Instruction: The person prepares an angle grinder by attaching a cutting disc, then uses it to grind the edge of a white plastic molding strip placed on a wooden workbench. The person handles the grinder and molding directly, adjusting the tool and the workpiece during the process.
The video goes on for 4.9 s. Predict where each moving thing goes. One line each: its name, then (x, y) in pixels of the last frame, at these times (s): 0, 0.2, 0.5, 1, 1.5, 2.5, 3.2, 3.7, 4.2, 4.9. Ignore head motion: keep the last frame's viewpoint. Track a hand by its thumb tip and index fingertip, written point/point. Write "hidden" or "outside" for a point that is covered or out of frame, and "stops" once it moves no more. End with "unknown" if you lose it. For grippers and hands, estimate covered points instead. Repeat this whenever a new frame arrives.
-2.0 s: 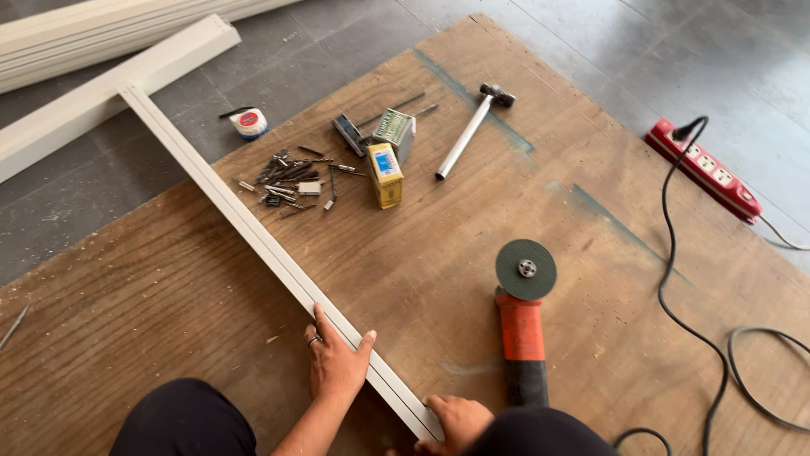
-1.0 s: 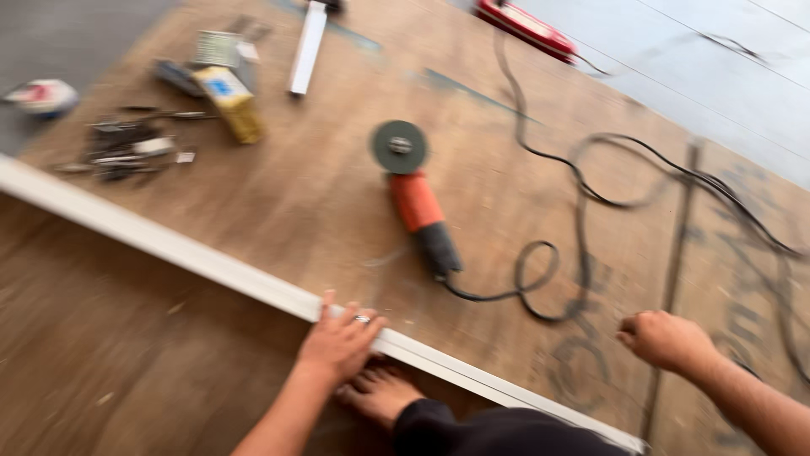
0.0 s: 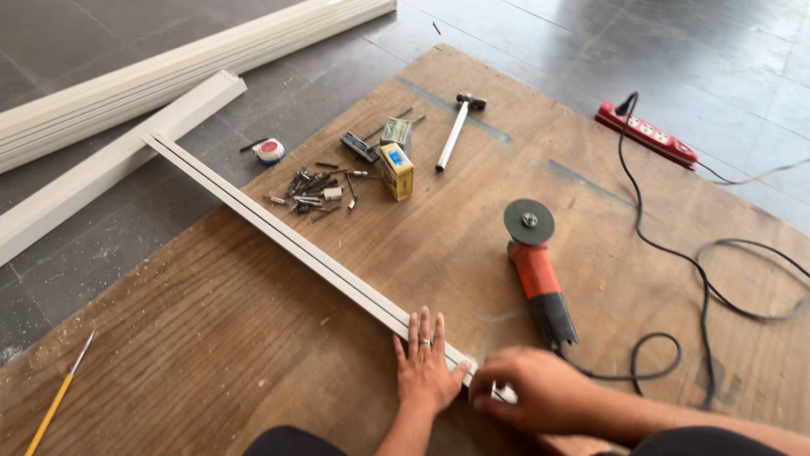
white plastic molding strip: (310, 256) (304, 239) (300, 233) (300, 238) (321, 264) (338, 283) stops
orange and black angle grinder: (537, 275) (537, 275) (537, 275) (537, 275) (537, 275) (537, 275) (537, 275) (525, 262) (503, 275) (483, 243)
left hand: (466, 358)/(432, 311) (430, 313)/(384, 290) (404, 296)/(356, 284) (400, 302)/(358, 292) (401, 319)/(358, 303) (415, 330)/(362, 304) (424, 331)/(381, 306) (558, 333)/(498, 299) (554, 328)/(520, 297) (530, 263)/(510, 267)
right hand: (485, 407)/(482, 401) (462, 373)/(453, 362) (426, 281)/(419, 270) (385, 269)/(379, 257) (392, 322)/(388, 311) (434, 317)/(432, 306) (472, 284)/(473, 277) (513, 280)/(520, 277) (529, 231)/(492, 254) (539, 259)/(502, 255)

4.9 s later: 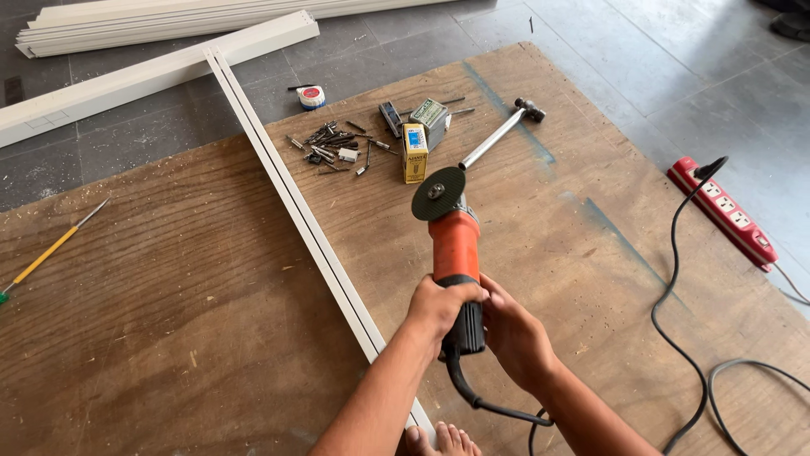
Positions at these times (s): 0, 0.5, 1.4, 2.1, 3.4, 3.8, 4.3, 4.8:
orange and black angle grinder: (456, 257) (435, 253) (440, 267) (406, 287) (394, 293) stops
left hand: (484, 295)/(468, 292) (467, 290)/(438, 278) (469, 309)/(442, 291) (424, 314)/(422, 313) (385, 303)/(409, 305) stops
right hand: (496, 296)/(470, 277) (455, 353)/(465, 293) (483, 295)/(464, 284) (378, 288)/(392, 289) (361, 299)/(381, 298) stops

